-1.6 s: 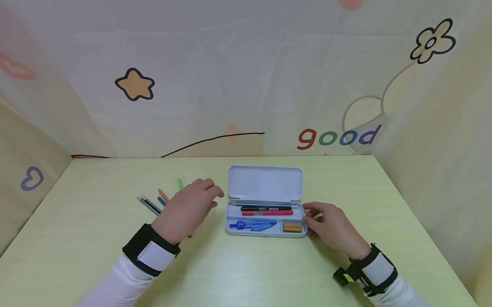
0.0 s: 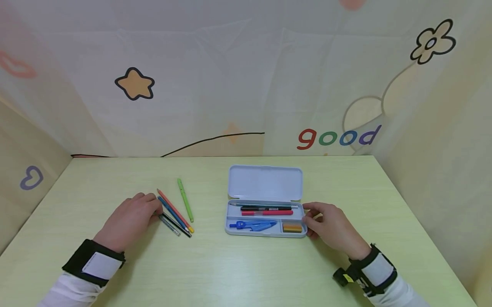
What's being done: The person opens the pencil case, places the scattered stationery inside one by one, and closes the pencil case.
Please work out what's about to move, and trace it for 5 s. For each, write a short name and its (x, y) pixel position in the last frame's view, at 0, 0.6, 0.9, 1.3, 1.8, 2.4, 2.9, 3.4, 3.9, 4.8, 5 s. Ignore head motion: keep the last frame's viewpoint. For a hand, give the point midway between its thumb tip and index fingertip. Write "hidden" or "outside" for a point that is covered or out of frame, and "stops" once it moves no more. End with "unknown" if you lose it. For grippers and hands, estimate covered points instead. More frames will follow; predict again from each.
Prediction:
light blue patterned pencil: (167, 223) (164, 225) (161, 225) (161, 226) (165, 223) (174, 218) (184, 212) (192, 208) (202, 204) (228, 198) (236, 197)
left hand: (169, 213) (168, 218) (165, 220) (164, 221) (169, 220) (176, 216) (184, 212) (191, 208) (201, 204) (225, 198) (231, 198)

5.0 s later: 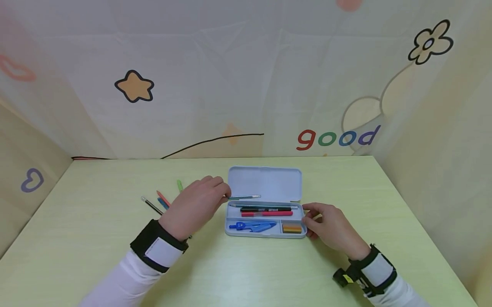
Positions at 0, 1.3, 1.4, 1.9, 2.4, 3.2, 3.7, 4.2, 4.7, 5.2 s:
light blue patterned pencil: (235, 198) (263, 201) (265, 201) (271, 204) (274, 208) (274, 213) (274, 215) (273, 216) (273, 217) (266, 217)
left hand: (231, 199) (257, 199) (259, 199) (265, 201) (269, 205) (270, 209) stops

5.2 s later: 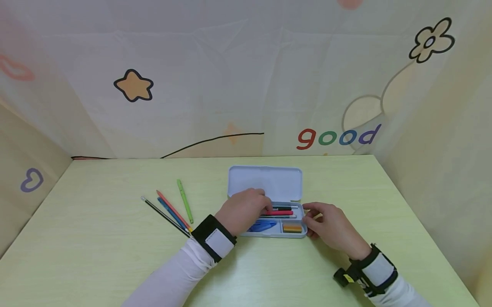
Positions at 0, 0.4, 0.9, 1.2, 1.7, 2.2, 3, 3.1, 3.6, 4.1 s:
left hand: (269, 209) (265, 201) (249, 200) (237, 201) (209, 204) (183, 211) (178, 216) stops

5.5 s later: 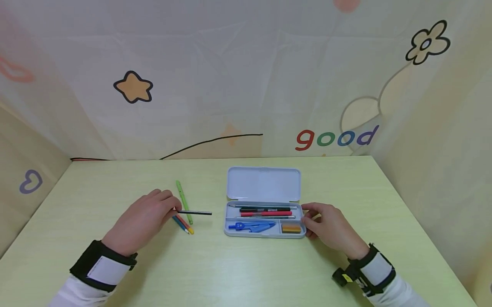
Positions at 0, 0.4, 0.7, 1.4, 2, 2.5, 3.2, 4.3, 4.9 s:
black striped pencil: (183, 212) (190, 209) (196, 206) (213, 198) (227, 194) (242, 192) (254, 193) (269, 198) (272, 201)
left hand: (185, 210) (191, 207) (197, 204) (213, 197) (224, 194) (237, 193) (250, 192) (266, 196) (267, 198)

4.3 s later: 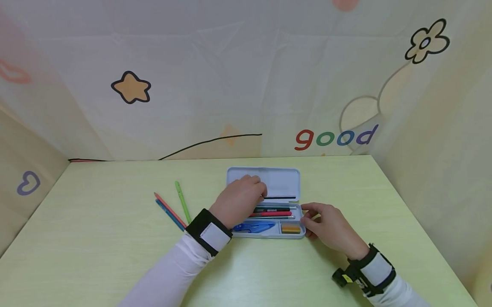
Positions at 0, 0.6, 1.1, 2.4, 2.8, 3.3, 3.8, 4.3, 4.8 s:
black striped pencil: (268, 198) (271, 201) (272, 203) (273, 205) (274, 204) (275, 206) (274, 208) (263, 209) (263, 209)
left hand: (265, 196) (266, 199) (267, 201) (268, 203) (268, 203) (269, 204) (269, 206) (268, 203) (257, 197)

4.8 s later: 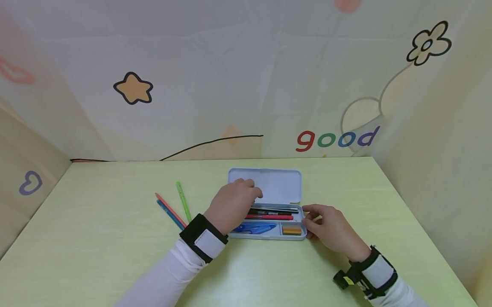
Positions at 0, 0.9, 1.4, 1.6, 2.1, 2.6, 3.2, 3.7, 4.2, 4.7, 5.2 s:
lime green pen: (184, 204) (184, 204) (184, 204) (184, 204) (184, 208) (189, 208) (191, 204) (194, 203) (200, 201) (206, 200) (214, 199)
left hand: (258, 198) (223, 196) (198, 201) (192, 200) (193, 204) (198, 204) (198, 201) (200, 200) (204, 200) (208, 199) (216, 198)

